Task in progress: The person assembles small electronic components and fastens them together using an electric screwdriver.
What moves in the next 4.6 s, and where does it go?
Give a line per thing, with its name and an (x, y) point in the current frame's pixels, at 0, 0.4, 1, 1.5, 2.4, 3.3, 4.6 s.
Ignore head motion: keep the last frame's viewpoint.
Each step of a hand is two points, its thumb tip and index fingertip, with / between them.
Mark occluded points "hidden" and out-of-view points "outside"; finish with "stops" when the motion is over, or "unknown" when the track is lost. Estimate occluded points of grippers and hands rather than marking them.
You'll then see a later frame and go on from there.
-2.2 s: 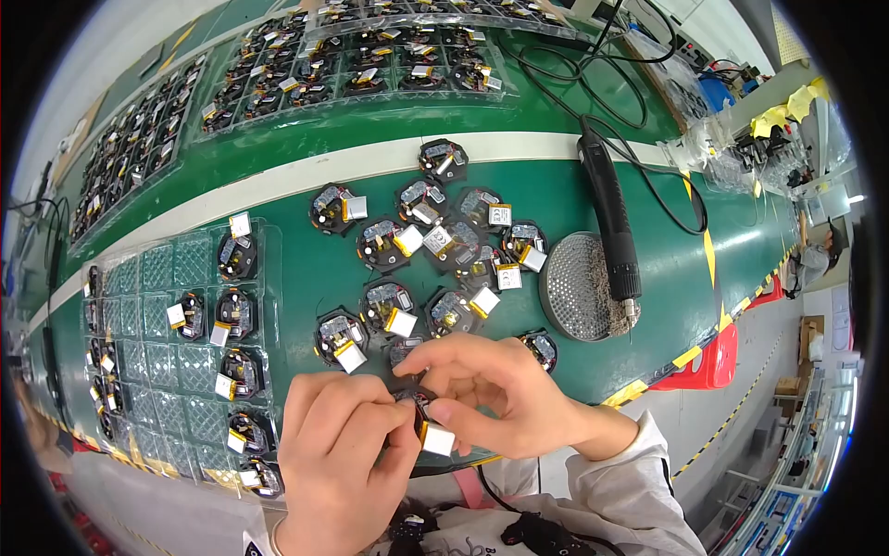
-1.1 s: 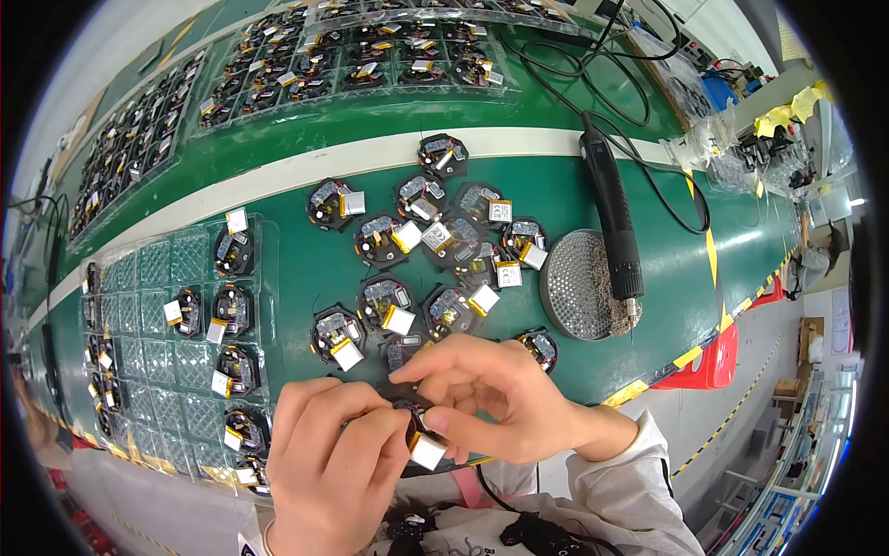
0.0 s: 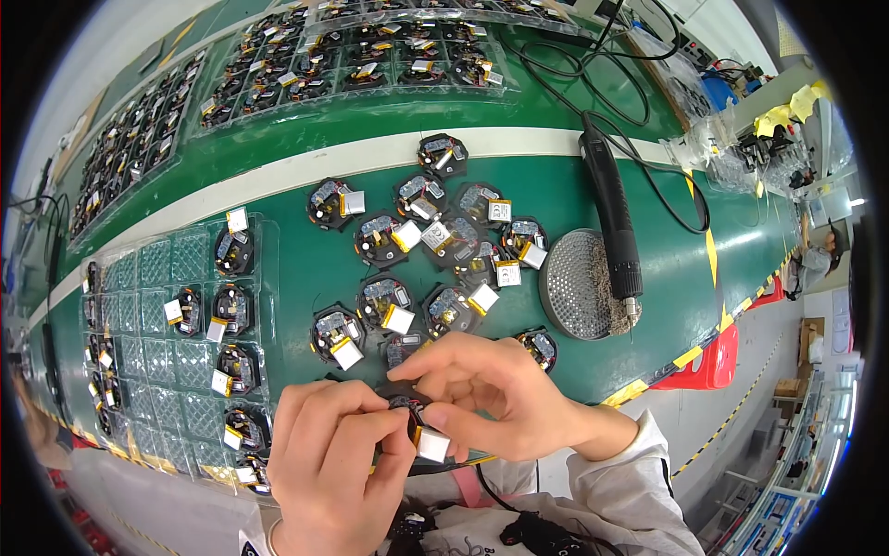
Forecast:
round black module with silver battery: (415, 423) (417, 421) (419, 420) (440, 415) (392, 414) stops
round black module with silver battery: hidden hidden hidden hidden (109, 355) (409, 413) (414, 388)
right hand: (434, 414)/(393, 372) (436, 412)/(394, 367) (439, 410)/(397, 368) (443, 408)/(419, 381) (459, 372)/(443, 356) (433, 403)/(384, 368) (423, 380)/(400, 340)

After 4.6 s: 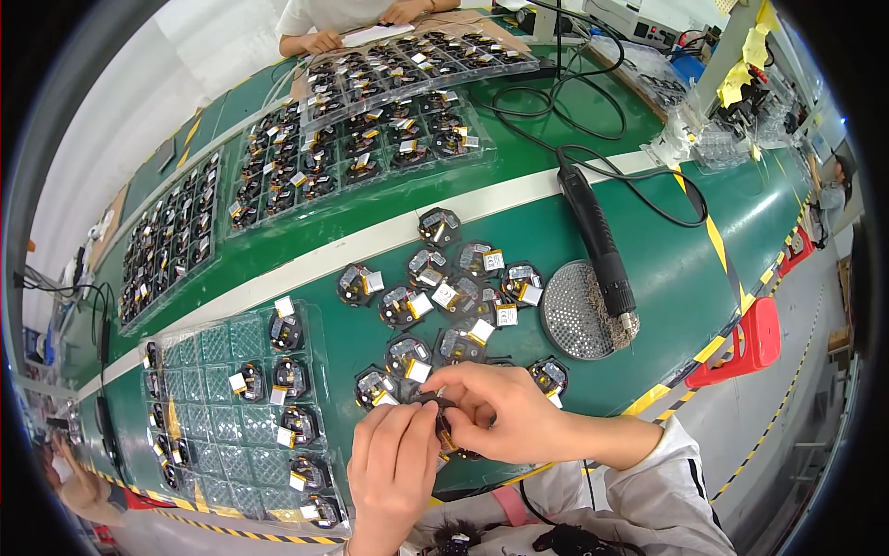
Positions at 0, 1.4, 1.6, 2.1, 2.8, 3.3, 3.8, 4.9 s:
round black module with silver battery: (439, 421) (441, 427) (440, 428) (435, 435) (354, 330) stops
round black module with silver battery: hidden hidden hidden hidden (181, 454) (181, 454) (183, 454) (431, 412)
left hand: (424, 424)/(429, 408) (422, 436)/(429, 424) (423, 441)/(428, 428) (428, 457)/(430, 432) (377, 356)/(356, 325) (183, 444)/(174, 438) (188, 458)/(179, 446) (412, 415)/(404, 412)
right hand: (450, 415)/(425, 386) (455, 422)/(424, 396) (455, 426)/(424, 400) (451, 431)/(419, 407) (465, 399)/(438, 377) (467, 404)/(445, 387) (456, 410)/(430, 392) (445, 416)/(413, 382)

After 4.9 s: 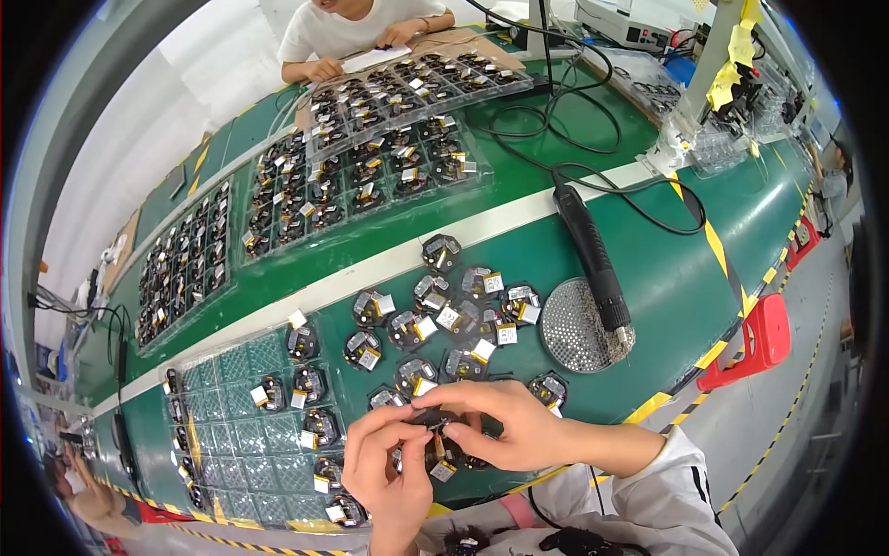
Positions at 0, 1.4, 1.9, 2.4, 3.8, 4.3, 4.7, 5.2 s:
left hand: (419, 431)/(412, 428) (396, 445)/(392, 447) (420, 431)/(425, 409) (424, 432)/(428, 418) (427, 447)/(435, 440) (433, 452)/(435, 444) (428, 449)/(434, 441) (434, 446)/(436, 440)
right hand: (450, 431)/(419, 401) (453, 431)/(421, 396) (453, 431)/(420, 389) (452, 420)/(431, 394) (458, 430)/(425, 411) stops

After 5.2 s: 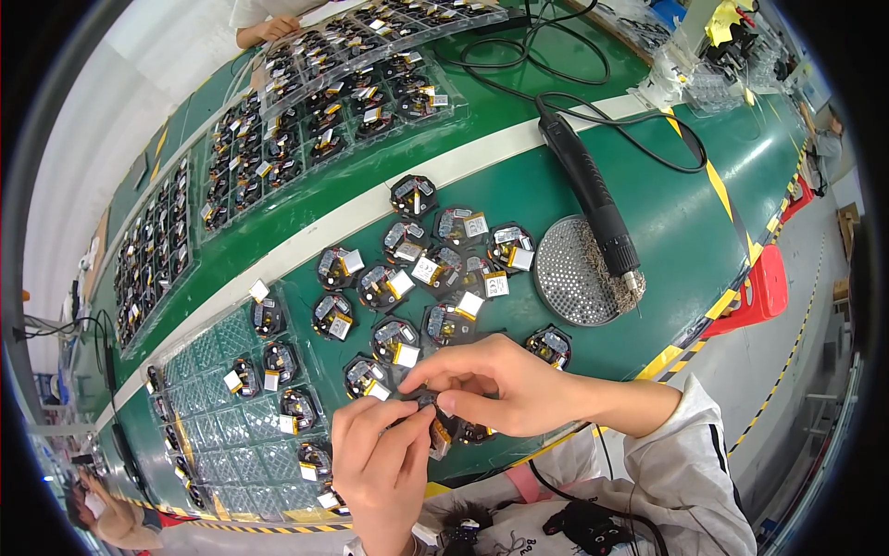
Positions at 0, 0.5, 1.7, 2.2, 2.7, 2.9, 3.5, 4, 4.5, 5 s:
round black module with silver battery: (429, 417) (428, 407) (336, 366) stops
clear plastic compartment tray: (226, 413) (226, 413) (226, 413) (248, 417) (242, 430) (235, 434) (228, 433) stops
round black module with silver battery: (153, 378) (153, 378) (153, 378) (153, 378) (153, 378) (153, 378) (158, 387) (142, 398) (397, 511) (386, 474)
left hand: (423, 420)/(423, 416) (387, 439)/(364, 434) (197, 471)/(188, 474) (189, 459)/(183, 465) (186, 469)/(182, 480) (191, 471)/(183, 480) (189, 470)/(183, 477) (176, 460)/(167, 458) (178, 453)/(167, 446) (168, 441)/(161, 439)
right hand: (447, 405)/(406, 389) (447, 399)/(425, 385) (427, 322)/(400, 310) (474, 324)/(459, 319) (408, 409)/(387, 408) (274, 459)/(255, 451) (170, 407)/(164, 406) (149, 418)/(148, 411) (398, 498)/(385, 492) (391, 464)/(392, 456)

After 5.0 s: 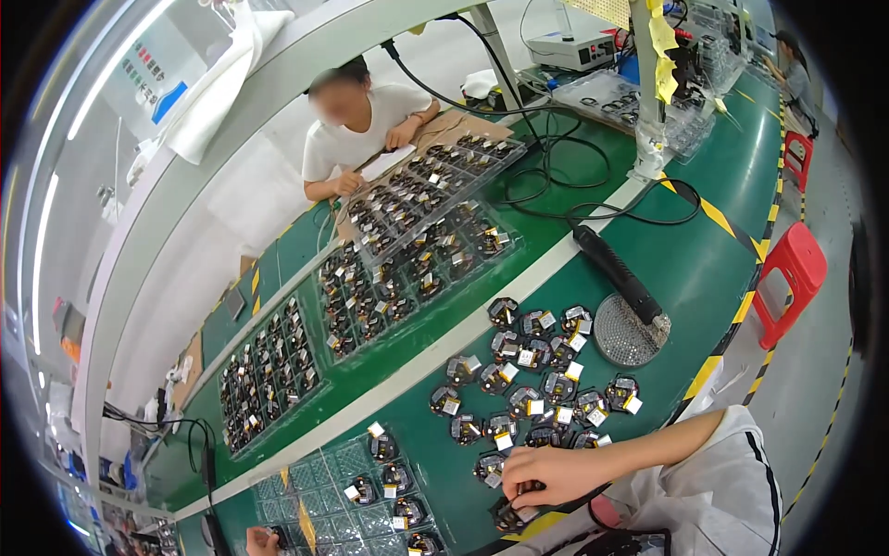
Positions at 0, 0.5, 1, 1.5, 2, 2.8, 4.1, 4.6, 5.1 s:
round black module with silver battery: (514, 514) (461, 503) stops
round black module with silver battery: (275, 538) (263, 549) (533, 526) (515, 450) (528, 439) (553, 417) (524, 428) (528, 424) (539, 430)
left hand: (273, 534)/(264, 531) (257, 546)/(248, 543) (538, 534)/(520, 516) (522, 476)/(499, 462) (554, 465)/(537, 456) (559, 428)/(541, 407) (530, 451)/(521, 446) (529, 444)/(527, 434) (532, 444)/(531, 432)
right hand: (517, 507)/(517, 501) (517, 502)/(502, 486) (550, 456)/(530, 456) (546, 447)/(527, 450) (549, 455)/(531, 456) (577, 420)/(551, 413) (551, 430)/(525, 416) stops

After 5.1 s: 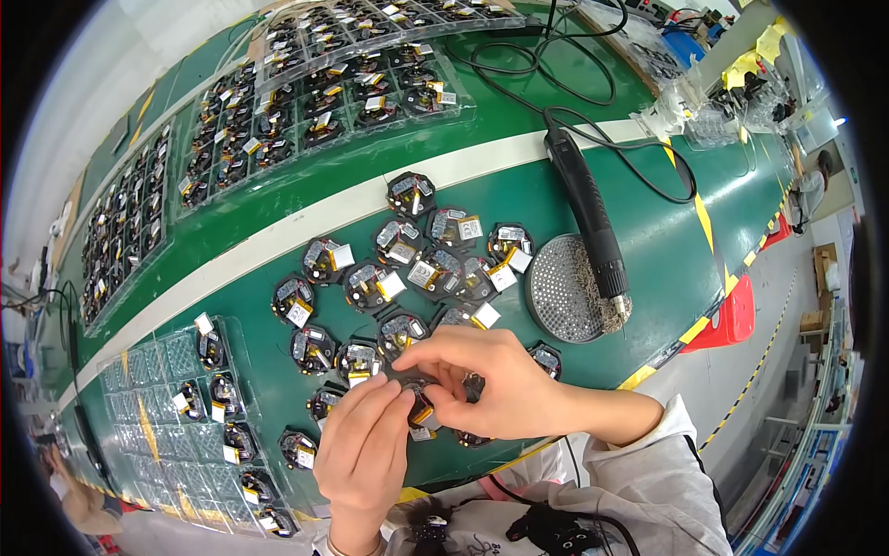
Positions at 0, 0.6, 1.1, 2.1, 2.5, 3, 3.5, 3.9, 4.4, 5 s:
clear plastic compartment tray: (172, 428) (172, 428) (172, 428) (172, 428) (172, 428) (172, 428) (177, 399) (173, 416) (171, 431) (171, 431)
round black module with silver battery: (414, 395) (415, 395) (418, 395) (419, 393) (420, 398) (420, 399) (393, 437) (240, 398) stops
round black module with silver battery: hidden hidden hidden hidden hidden hidden (377, 437) (377, 437) (377, 437) (371, 419)
left hand: (400, 405)/(402, 394) (396, 404)/(400, 389) (401, 403)/(407, 393) (408, 421)/(406, 392) (405, 422)/(411, 402) (404, 428)/(411, 403) (298, 475)/(230, 430) (273, 456)/(208, 442) (303, 437)/(283, 406) (344, 431)/(342, 440)
right hand: (433, 395)/(400, 365) (427, 382)/(397, 359) (438, 396)/(403, 366) (439, 394)/(396, 369) (439, 400)/(394, 375) (437, 401)/(392, 378) (430, 401)/(390, 383) (326, 390)/(302, 377) (384, 392)/(359, 389) (402, 424)/(348, 399)

